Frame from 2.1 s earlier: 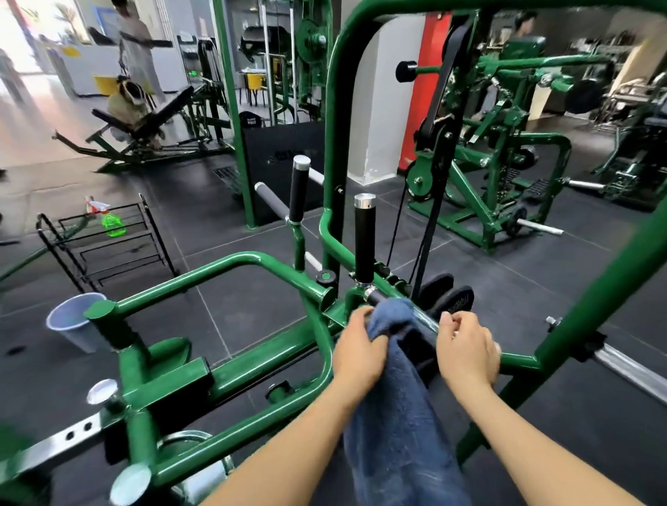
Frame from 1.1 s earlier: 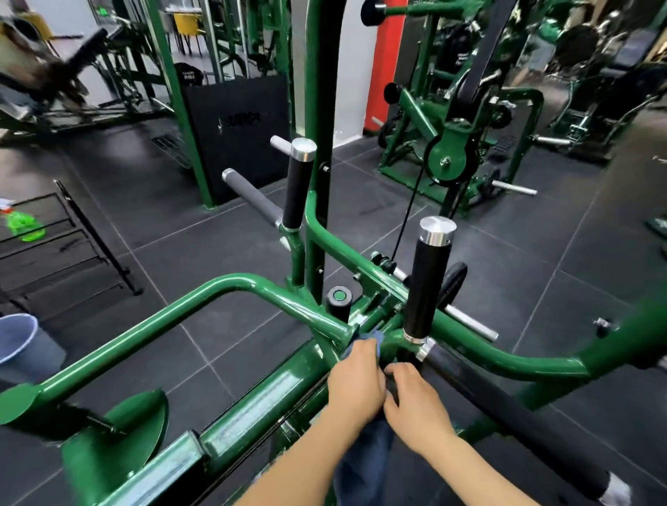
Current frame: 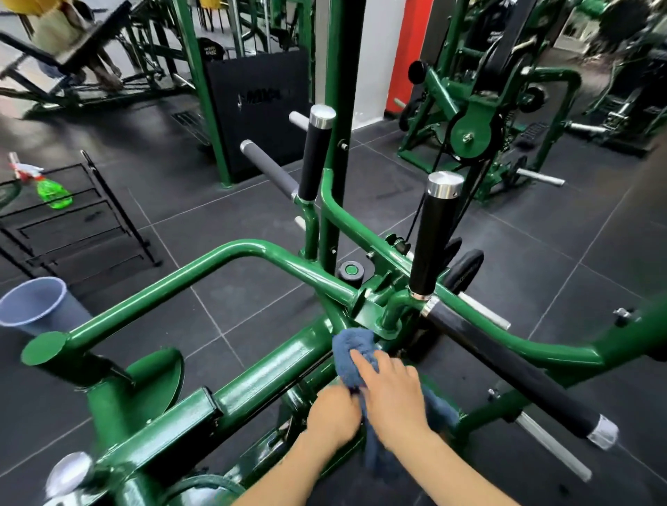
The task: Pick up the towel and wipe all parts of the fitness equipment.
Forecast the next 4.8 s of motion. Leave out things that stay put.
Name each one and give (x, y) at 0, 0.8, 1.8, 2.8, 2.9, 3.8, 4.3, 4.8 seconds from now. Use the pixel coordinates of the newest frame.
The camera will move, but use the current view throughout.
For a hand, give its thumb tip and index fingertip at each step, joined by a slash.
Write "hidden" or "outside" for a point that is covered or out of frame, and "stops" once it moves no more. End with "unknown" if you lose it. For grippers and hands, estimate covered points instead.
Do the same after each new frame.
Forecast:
blue towel: (373, 394) (368, 420) (362, 397) (401, 474) (391, 432) (365, 471) (302, 504) (359, 479)
left hand: (356, 386)/(354, 387) (338, 395)/(331, 404) (308, 414)/(298, 447) (309, 427)/(304, 467) (309, 425)/(303, 469) (292, 430)/(295, 442) (248, 472)/(241, 484) (252, 477)/(246, 488)
right hand: (363, 416)/(361, 369) (353, 378)/(357, 352) (341, 336)/(335, 302) (357, 399)/(356, 383) (355, 381)/(350, 363) (328, 425)/(351, 425) (303, 488)/(314, 461) outside/(282, 478)

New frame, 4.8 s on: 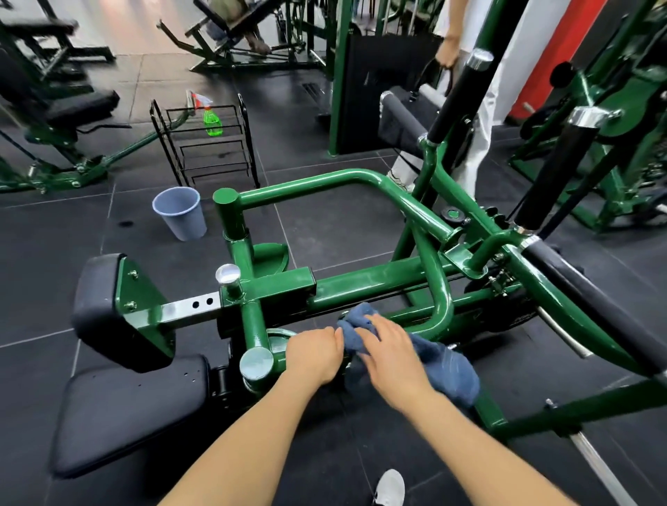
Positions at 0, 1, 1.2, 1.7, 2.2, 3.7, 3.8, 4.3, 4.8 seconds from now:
blue towel: (422, 360) (337, 370) (367, 382) (358, 377) (400, 353) (446, 335) (445, 354) (382, 383) (292, 432)
left hand: (339, 327)/(328, 339) (276, 332)/(271, 328) (272, 331)/(275, 333) (267, 330)/(274, 328) (344, 342)/(343, 328) (447, 312)/(427, 322) (443, 318)/(428, 317) (361, 359)/(378, 322) (280, 370)/(294, 356)
right hand: (363, 361)/(360, 338) (344, 354)/(345, 341) (299, 377)/(290, 351) (291, 374)/(283, 346) (415, 344)/(411, 320) (457, 299)/(446, 299) (458, 308)/(449, 313) (394, 338)/(430, 348) (323, 360)/(338, 369)

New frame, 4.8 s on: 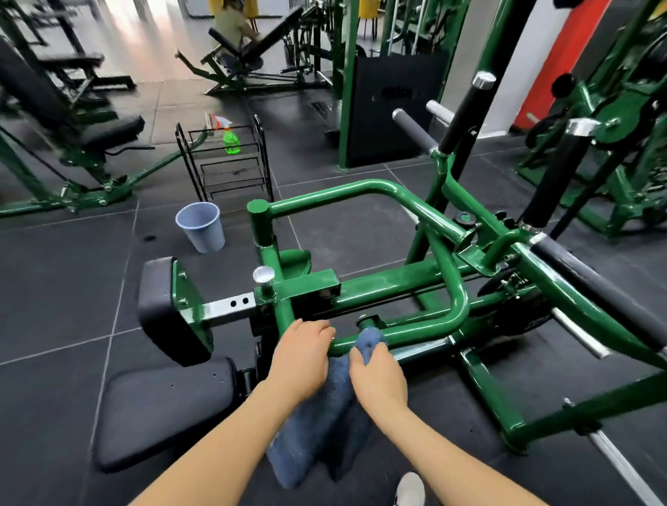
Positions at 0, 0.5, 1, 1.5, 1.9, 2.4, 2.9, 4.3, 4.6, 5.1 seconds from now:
blue towel: (328, 412) (375, 334) (304, 405) (311, 397) (333, 378) (346, 370) (346, 368) (335, 385) (336, 386) (378, 426)
left hand: (316, 357)/(326, 346) (301, 364)/(287, 325) (291, 367)/(285, 347) (295, 369)/(291, 358) (267, 363)/(283, 342) (259, 349)/(267, 327) (278, 349)/(275, 334) (304, 385)/(303, 412) (321, 373)/(341, 387) (355, 399)/(357, 407)
right hand: (354, 348)/(366, 357) (346, 357)/(335, 320) (315, 379)/(283, 345) (312, 367)/(292, 343) (309, 342)/(284, 345) (301, 318)/(278, 298) (308, 331)/(283, 344) (326, 349)/(318, 333) (337, 367)/(333, 344) (374, 406)/(372, 396)

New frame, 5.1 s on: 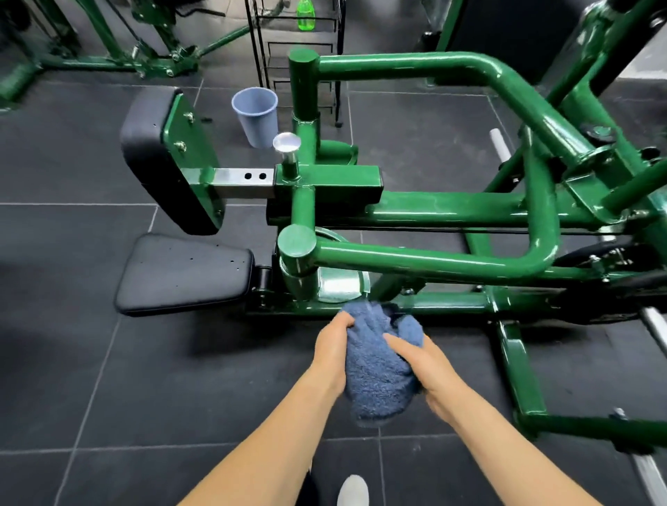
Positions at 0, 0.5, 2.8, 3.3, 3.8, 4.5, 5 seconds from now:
blue towel: (377, 360) (348, 292) hidden hidden (363, 315) (364, 324) (359, 318)
left hand: (360, 323)/(359, 331) (330, 297)/(326, 301) (345, 322)/(337, 286) (346, 327)/(336, 282) (338, 348)/(334, 316) (336, 351)/(337, 337) (332, 341)/(332, 326)
right hand: (379, 337)/(381, 327) (343, 285)/(371, 298) unknown

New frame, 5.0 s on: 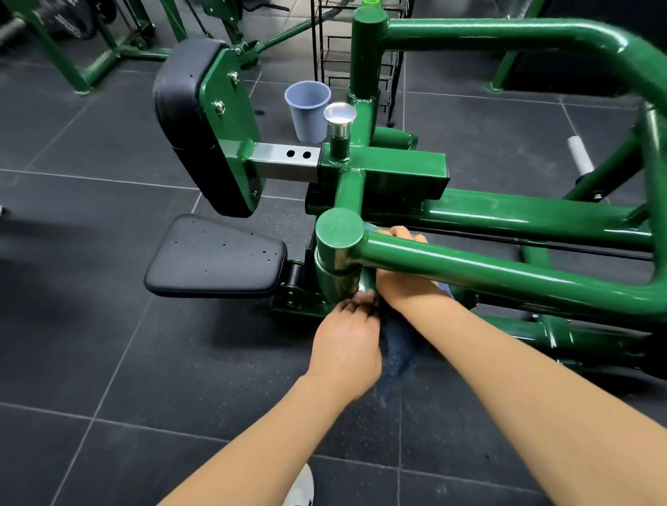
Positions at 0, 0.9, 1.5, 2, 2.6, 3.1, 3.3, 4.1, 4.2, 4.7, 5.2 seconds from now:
blue towel: (401, 334) (410, 367) (298, 305) (326, 269) (313, 311) (350, 278) (341, 286) (391, 265) (383, 265) (317, 296) (272, 368)
left hand: (365, 357)/(367, 339) (324, 344)/(321, 301) (282, 284)/(293, 283) (313, 251)/(316, 236) (290, 288)/(301, 284) (314, 275)/(325, 228) (312, 277)/(322, 239) (310, 247)/(319, 252) (308, 259)/(318, 257) (301, 253)/(294, 224) (279, 313)/(304, 345)
right hand: (379, 241)/(375, 247) (362, 388)/(342, 362) (278, 346)/(340, 311) (355, 286)/(356, 278) (339, 317)/(336, 334) (330, 279)/(362, 267) (338, 290)/(363, 279) (319, 224)/(335, 229) (321, 240)/(335, 235) (341, 304)/(367, 292) (269, 339)/(269, 341)

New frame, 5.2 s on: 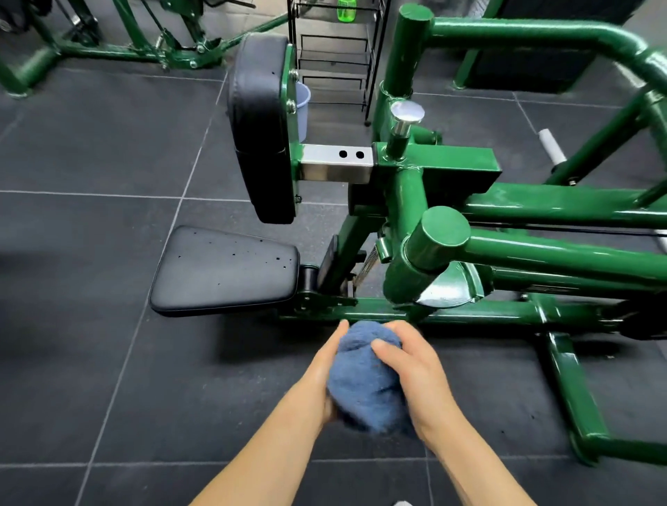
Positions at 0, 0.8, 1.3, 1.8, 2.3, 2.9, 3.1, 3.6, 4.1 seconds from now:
blue towel: (367, 378) (408, 320) (410, 316) (386, 294) (379, 287) (381, 300) (373, 336) (405, 387) (495, 358)
left hand: (349, 319)/(383, 350) (385, 267)/(380, 274) (376, 263)/(377, 268) (383, 246)/(385, 239) (380, 239)/(377, 246) (375, 269)/(378, 274) (359, 304)/(368, 304) (402, 338)/(404, 344) (485, 337)/(437, 331)
right hand: (372, 347)/(371, 350) (449, 343)/(448, 317) (441, 332)/(428, 327) (388, 308)/(414, 306) (385, 296)/(408, 297) (394, 319)/(412, 311) (387, 345)/(405, 335) (388, 398)/(396, 365) (490, 343)/(501, 345)

